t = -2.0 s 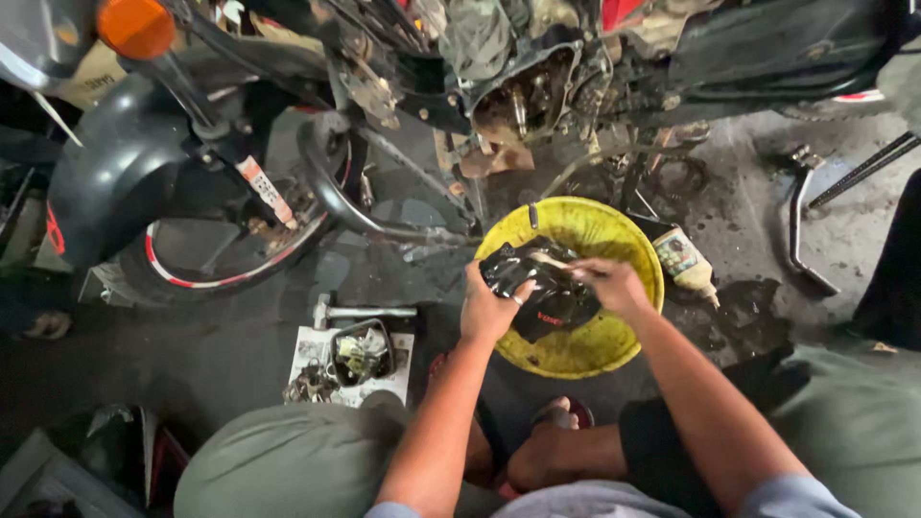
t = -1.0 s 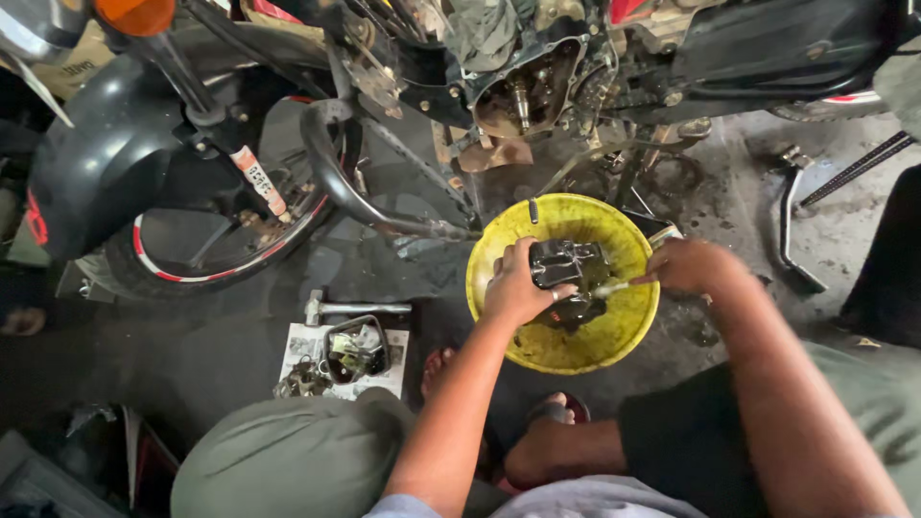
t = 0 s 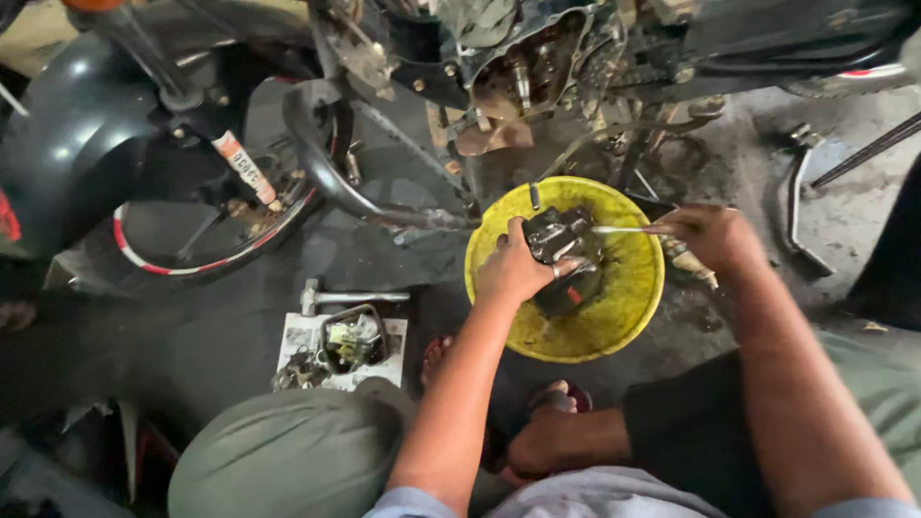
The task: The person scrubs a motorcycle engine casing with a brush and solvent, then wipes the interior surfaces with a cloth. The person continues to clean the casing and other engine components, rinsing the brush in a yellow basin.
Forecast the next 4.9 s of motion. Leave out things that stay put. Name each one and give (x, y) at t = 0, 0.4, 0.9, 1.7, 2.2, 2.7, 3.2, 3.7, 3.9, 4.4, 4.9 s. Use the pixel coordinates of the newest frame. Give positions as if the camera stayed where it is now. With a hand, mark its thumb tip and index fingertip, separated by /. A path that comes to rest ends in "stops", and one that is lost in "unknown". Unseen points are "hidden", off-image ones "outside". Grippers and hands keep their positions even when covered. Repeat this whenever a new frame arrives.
black motorcycle engine casing: (561, 256) (570, 280) (549, 284) (555, 275) (549, 280) (550, 277) (554, 269) (554, 265) stops
pink and white toothbrush: (636, 229) (615, 253) (591, 280) (599, 263) (626, 274) (650, 269) (614, 266) (577, 263) (617, 256) (578, 254) (599, 259)
left hand: (575, 266)/(517, 222) (570, 273)/(513, 261) (504, 272)/(474, 290) (528, 269)/(490, 271) (507, 257)/(480, 279) (492, 253)/(483, 279) (493, 241)/(506, 265) (501, 239)/(505, 264) (504, 235)/(513, 257) (520, 231)/(506, 259) (516, 233)/(500, 258)
right hand: (649, 222)/(635, 220) (612, 310)/(613, 306) (620, 277)/(622, 267) (612, 259)/(613, 252) (620, 275)/(618, 267) (651, 270)/(649, 258) (617, 309)/(614, 298) (610, 265)/(607, 256) (622, 261)/(623, 255) (608, 257)/(612, 248) (615, 265)/(619, 254)

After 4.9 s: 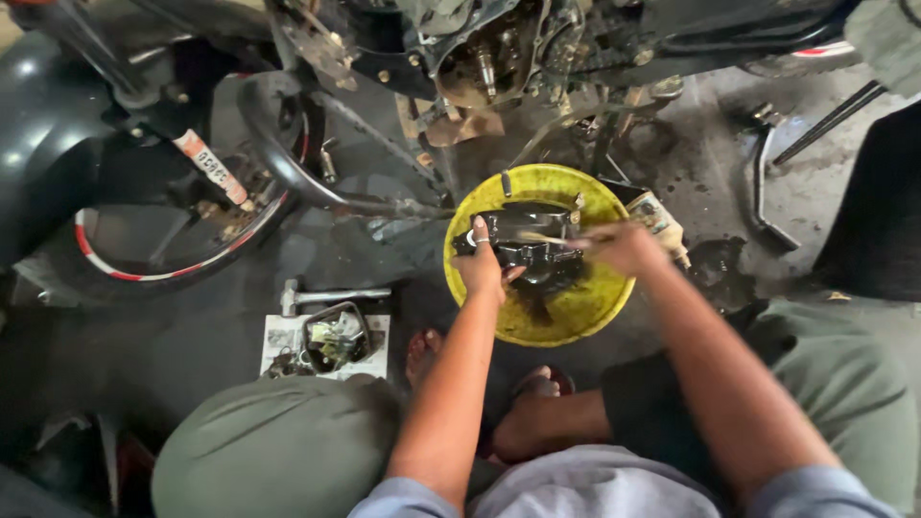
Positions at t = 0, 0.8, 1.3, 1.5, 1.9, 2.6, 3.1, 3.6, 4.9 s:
black motorcycle engine casing: (521, 243) (511, 237) (518, 246) (516, 244) (524, 239) (537, 240) (544, 240) (549, 242) (546, 258)
pink and white toothbrush: (558, 240) (557, 288) (599, 234) (582, 238) (529, 237) (587, 279) (569, 227) (584, 215) (555, 247)
left hand: (479, 217)/(468, 243) (457, 214)/(463, 233) (447, 218)/(473, 240) (450, 220)/(476, 241) (483, 206)/(482, 222) (516, 206)/(492, 215) (509, 200)/(496, 216) (523, 202)/(507, 215) (549, 274)/(510, 222)
right hand: (572, 245)/(577, 234) (572, 291)/(571, 284) (606, 244)/(599, 238) (592, 242)/(586, 237) (550, 240)/(556, 236) (607, 288)/(590, 277) (604, 229)/(604, 221) (601, 214)/(599, 206) (594, 244)/(592, 233)

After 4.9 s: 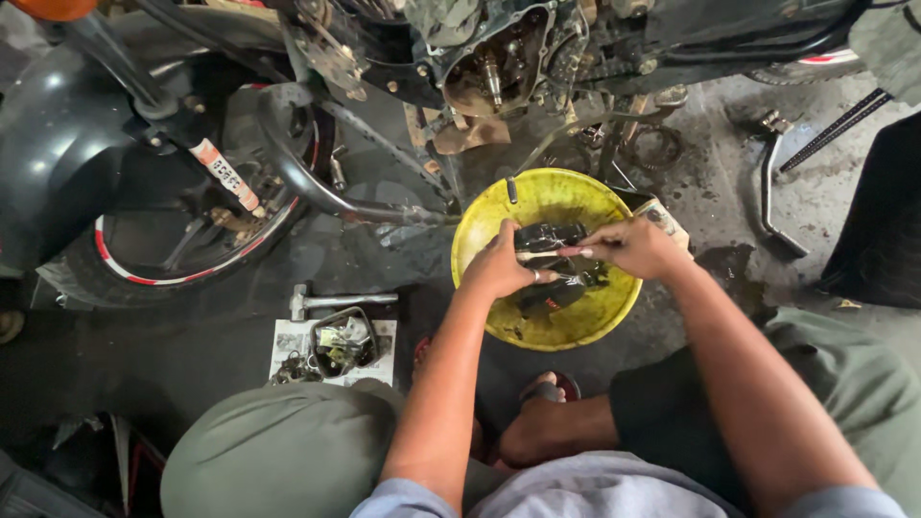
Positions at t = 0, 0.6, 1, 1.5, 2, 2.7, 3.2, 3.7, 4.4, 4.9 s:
black motorcycle engine casing: (550, 263) (536, 266) (550, 278) (567, 282) (558, 270) (567, 242) (493, 216) (492, 217) (486, 218) (525, 199)
pink and white toothbrush: (558, 253) (626, 275) (623, 273) hidden hidden hidden hidden hidden (566, 255) (566, 255)
left hand: (553, 280)/(515, 228) (507, 277)/(485, 242) (511, 320)/(527, 295) (485, 374)/(473, 369) (463, 353)/(459, 347) (443, 293)/(455, 308) (458, 252)/(442, 234) (464, 249)/(392, 169) (475, 229)/(411, 153) (517, 230)/(461, 141)
right hand: (597, 250)/(595, 239) (636, 280)/(641, 271) (625, 272)/(630, 250) (649, 242)/(619, 216) (667, 241)/(640, 195) (684, 209)/(641, 178) (601, 237)/(584, 210) (722, 215)/(707, 193) (626, 296)/(629, 294) outside

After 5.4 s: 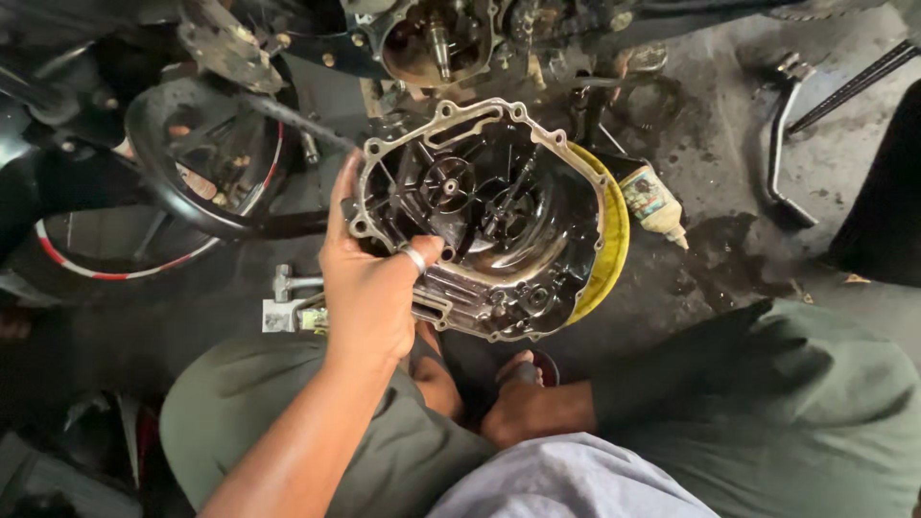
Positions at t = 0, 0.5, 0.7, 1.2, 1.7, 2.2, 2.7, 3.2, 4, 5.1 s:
black motorcycle engine casing: (475, 216) (416, 143) (424, 140) (461, 130) (416, 75) (435, 57) (433, 79) (438, 85) (446, 101) (446, 91)
left hand: (435, 244)/(368, 150) (367, 218)/(245, 92) (354, 198)/(240, 71) (351, 181)/(361, 163) (335, 161)/(325, 137) (330, 168)/(343, 147) (350, 193)/(337, 169) (360, 182)/(339, 144) (350, 196)/(285, 105) (355, 187)/(293, 96)

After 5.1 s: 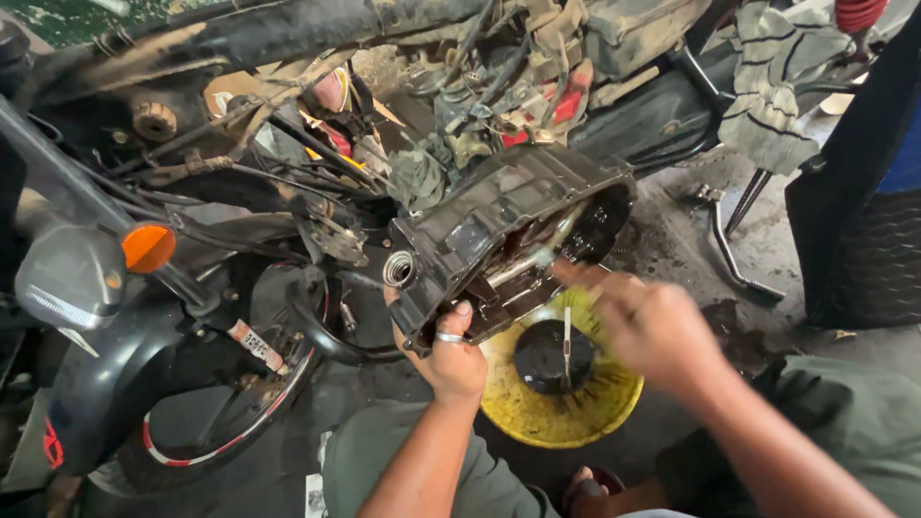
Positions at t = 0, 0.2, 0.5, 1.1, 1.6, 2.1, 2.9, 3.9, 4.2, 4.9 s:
black motorcycle engine casing: (511, 242) (506, 243) (505, 245) (493, 253) (479, 278) (480, 282) (559, 344) (474, 281) (475, 287) (481, 300)
orange utility knife: (567, 272) (562, 278) (582, 252) (675, 235) (679, 283) (617, 325) hidden (548, 273) (534, 247) (543, 258)
left hand: (461, 311)/(410, 263) (463, 307)/(408, 253) (467, 304)/(409, 247) (458, 293)/(396, 222) (440, 276)/(415, 217) (447, 269)/(432, 222) (556, 368)/(519, 315) (465, 260)/(429, 211) (469, 254)/(429, 207) (475, 251)/(431, 207)
right hand: (596, 298)/(566, 267) (608, 304)/(584, 283) (595, 287)/(575, 263) (695, 272)/(686, 247) (689, 303)/(685, 288) (634, 340)/(625, 319) (602, 341)/(592, 322) (544, 286)/(540, 279) (552, 265)/(536, 245) (563, 277)/(539, 261)

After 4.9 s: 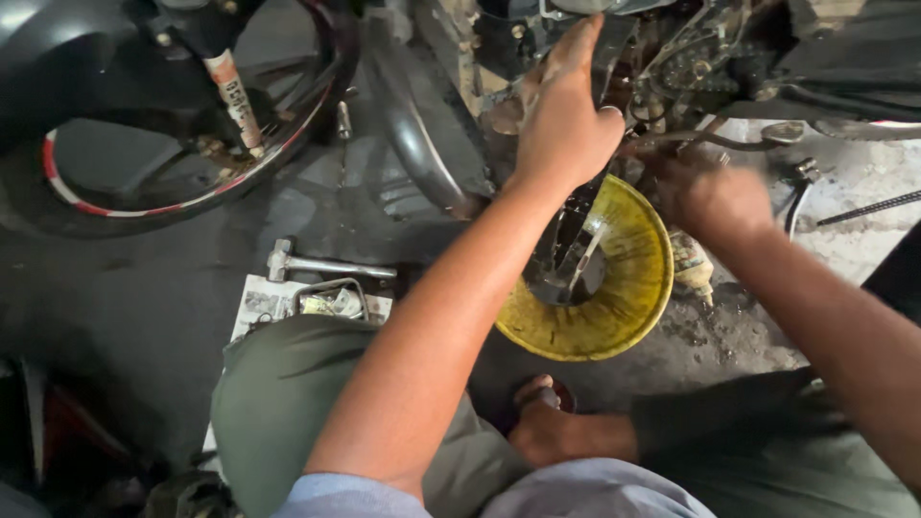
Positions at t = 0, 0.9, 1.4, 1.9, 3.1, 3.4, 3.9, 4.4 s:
black motorcycle engine casing: (576, 180) (585, 170) (608, 159) (645, 112) (644, 124) stops
orange utility knife: (651, 161) (636, 183) (634, 225) (666, 218) (614, 212) (591, 221) (607, 207) (602, 225)
left hand: (605, 113)/(589, 13) (599, 121)/(578, 22) (588, 152)/(591, 59) (606, 125)/(628, 20) (607, 167)/(631, 94) (609, 171)/(629, 98) (611, 169)/(629, 103) (612, 170)/(634, 96)
right hand: (662, 196)/(640, 163) (650, 212)/(629, 191) (648, 250)/(634, 225) (681, 250)/(675, 225) (621, 246)/(610, 217) (609, 244)/(600, 211) (606, 246)/(600, 205) (607, 254)/(607, 209)

